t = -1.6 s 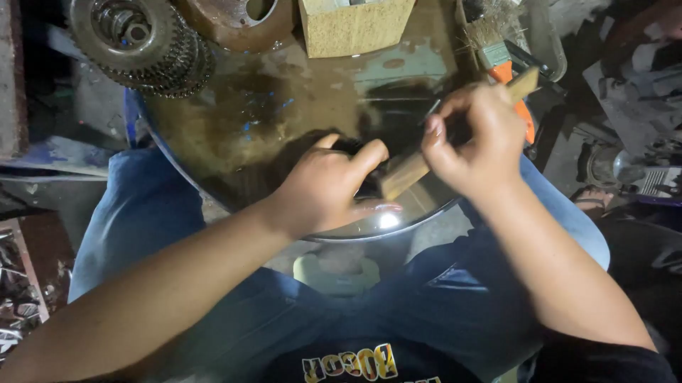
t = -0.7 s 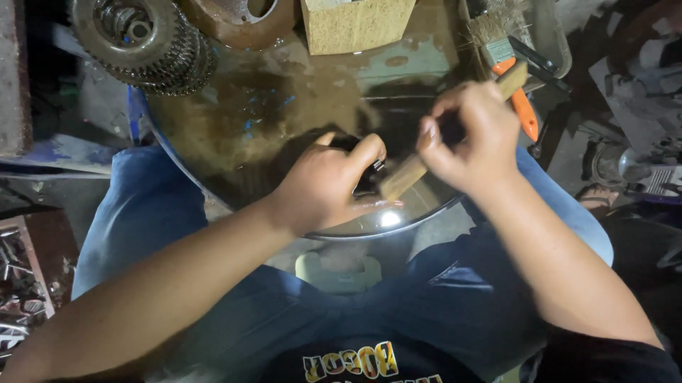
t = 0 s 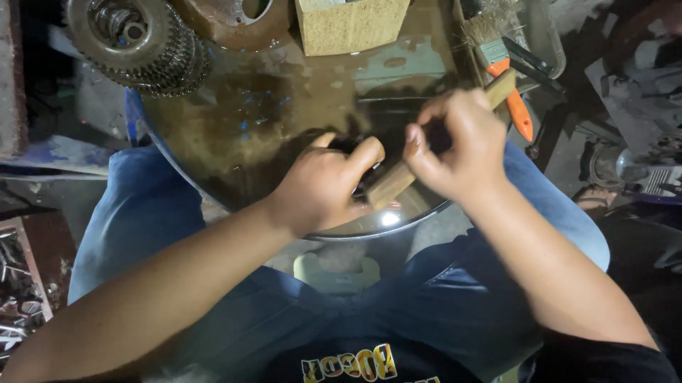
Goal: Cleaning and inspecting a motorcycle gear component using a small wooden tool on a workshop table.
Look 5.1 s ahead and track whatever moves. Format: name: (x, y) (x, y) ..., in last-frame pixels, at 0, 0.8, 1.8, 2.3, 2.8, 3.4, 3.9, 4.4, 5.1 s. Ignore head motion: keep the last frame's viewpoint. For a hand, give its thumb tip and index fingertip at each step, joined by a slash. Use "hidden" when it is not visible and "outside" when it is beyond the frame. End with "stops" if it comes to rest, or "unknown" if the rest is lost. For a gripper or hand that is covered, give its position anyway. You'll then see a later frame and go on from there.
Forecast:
wooden-handled wire brush: (440, 141) (442, 137) (429, 147) (429, 147) (434, 141) (457, 128) (450, 131) (445, 129) (459, 129)
left hand: (379, 208)/(376, 165) (378, 210)/(376, 165) (384, 199)/(378, 161) (385, 202)/(373, 165) (384, 205)/(380, 158) (380, 208)/(377, 165) (388, 206)/(376, 163) (383, 201)/(376, 158) (396, 209)/(372, 158)
right hand: (409, 132)/(421, 122) (409, 131)/(422, 120) (397, 147)/(406, 135) (398, 146)/(409, 133) (402, 142)/(415, 131) (424, 118)/(439, 105) (419, 118)/(433, 109) (415, 119)/(427, 110) (442, 102)/(453, 108)

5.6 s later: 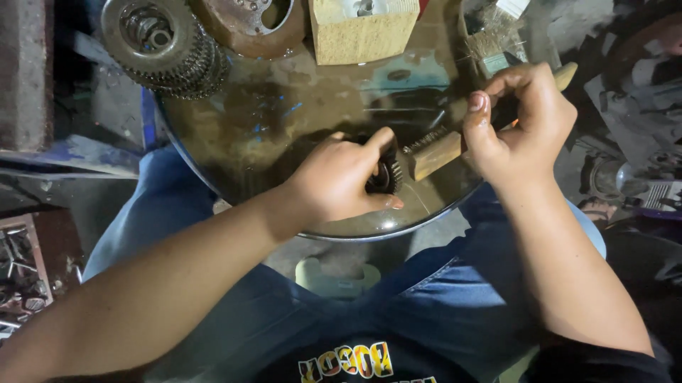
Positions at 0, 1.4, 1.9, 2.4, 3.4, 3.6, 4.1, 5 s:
wooden-handled wire brush: (491, 121) (458, 152) (465, 147) (433, 118) (412, 144) (433, 127) (420, 137) (416, 147)
small dark metal gear: (380, 170) (358, 173) (368, 170) (355, 150) (360, 155) (359, 154) (356, 158) (356, 166)
left hand: (400, 210)/(388, 147) (374, 193)/(381, 140) (382, 197)/(378, 132) (382, 178)/(372, 116) (375, 191)/(376, 131) (377, 181)/(379, 133) (381, 181)/(382, 133) (371, 194)/(376, 141)
right hand: (481, 88)/(492, 101) (445, 103)/(455, 119) (455, 107)/(459, 108) (437, 58)/(417, 80) (383, 127)/(390, 112) (409, 108)/(415, 91) (398, 117)/(399, 102) (386, 130)/(391, 120)

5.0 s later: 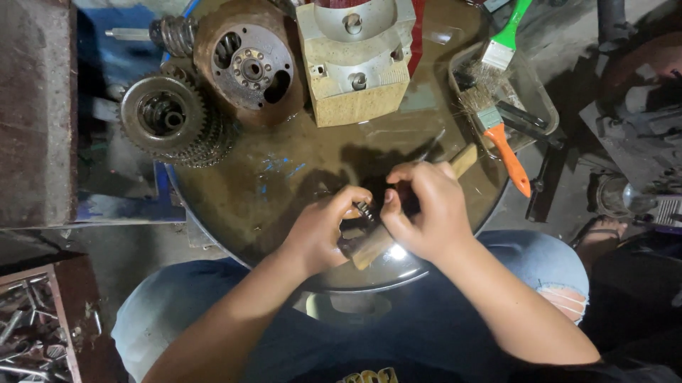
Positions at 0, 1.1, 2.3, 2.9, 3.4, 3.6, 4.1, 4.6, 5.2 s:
wooden-handled wire brush: (413, 207) (424, 202) (426, 194) (417, 200) (426, 187) (420, 192) (408, 196) (421, 183) (427, 178)
small dark metal gear: (358, 221) (360, 220) (359, 215) (358, 212) (356, 206) (352, 208) (352, 208) (354, 208) (357, 213)
left hand: (374, 249)/(376, 197) (381, 253)/(382, 198) (378, 243)/(379, 192) (377, 237)/(378, 185) (375, 227)/(374, 180) (372, 237)/(370, 186) (375, 238)/(370, 182) (367, 231)/(371, 185) (375, 236)/(373, 192)
right hand: (384, 193)/(388, 181) (397, 184)/(402, 178) (405, 174)/(409, 166) (394, 177)/(399, 166) (407, 162)/(407, 157) (398, 167)/(398, 162) (383, 176)/(386, 166) (401, 157)/(402, 145) (398, 158)/(407, 132)

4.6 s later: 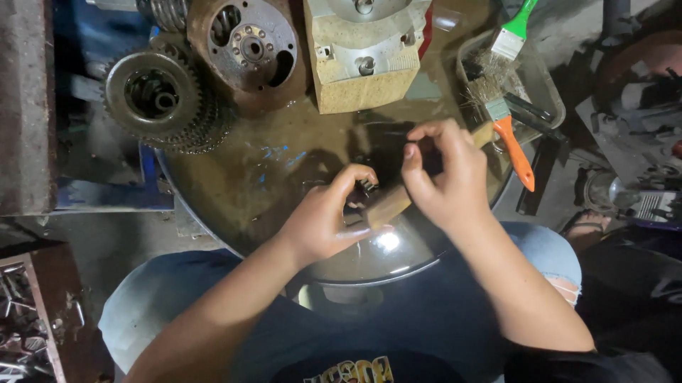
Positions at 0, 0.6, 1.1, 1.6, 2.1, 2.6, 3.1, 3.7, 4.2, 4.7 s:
wooden-handled wire brush: (429, 176) (436, 171) (424, 183) (436, 171) (418, 189) (437, 168) (417, 186) (434, 168) (422, 180) (424, 179)
left hand: (371, 224)/(378, 177) (379, 229)/(379, 183) (376, 233)/(376, 189) (377, 223)/(376, 177) (377, 236)/(379, 185) (379, 225)/(373, 179) (380, 224)/(369, 179) (381, 218)/(364, 176) (378, 226)/(372, 178) (376, 223)/(377, 175)
right hand: (409, 148)/(411, 135) (407, 149)/(417, 122) (392, 169)/(399, 140) (415, 152)/(422, 125) (392, 169)/(397, 144) (420, 144)/(430, 118) (400, 163)/(403, 141) (424, 141)/(426, 119) (406, 159)/(406, 139) (409, 159)/(412, 140)

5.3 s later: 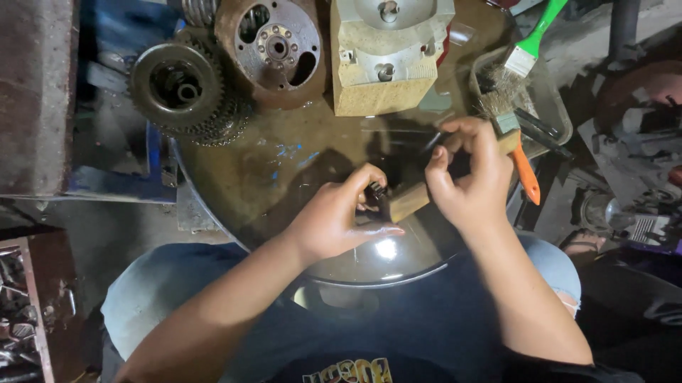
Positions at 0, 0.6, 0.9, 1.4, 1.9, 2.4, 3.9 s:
wooden-handled wire brush: (454, 176) (482, 165) (442, 189) (448, 185) (457, 176) (465, 172) (428, 195)
left hand: (399, 232)/(383, 186) (401, 240)/(383, 192) (402, 235)/(393, 183) (392, 229)/(393, 179) (400, 227)/(387, 184) (399, 231)/(381, 187) (389, 242)/(396, 188)
right hand: (443, 149)/(448, 129) (481, 135)/(474, 127) (425, 162)/(418, 154) (429, 160)/(422, 154) (435, 153)/(426, 150) (444, 143)/(439, 143) (411, 177)/(408, 185)

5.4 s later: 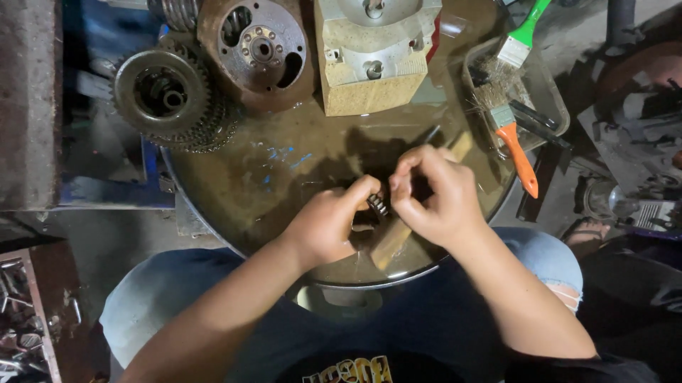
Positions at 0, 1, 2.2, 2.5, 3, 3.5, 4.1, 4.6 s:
wooden-handled wire brush: (422, 200) (416, 207) (432, 192) (436, 186) (442, 182) (425, 199) (437, 191) (448, 187)
left hand: (386, 243)/(389, 193) (374, 242)/(387, 195) (376, 242)/(385, 198) (378, 244)/(387, 198) (382, 243)/(385, 203) (377, 255)/(383, 192) (371, 245)/(381, 200) (381, 243)/(386, 201)
right hand: (387, 181)/(396, 179) (381, 195)/(391, 200) (396, 175)/(408, 170) (405, 165)/(415, 163) (407, 165)/(418, 162) (388, 189)/(398, 186) (402, 176)/(410, 174) (403, 173)/(416, 161)

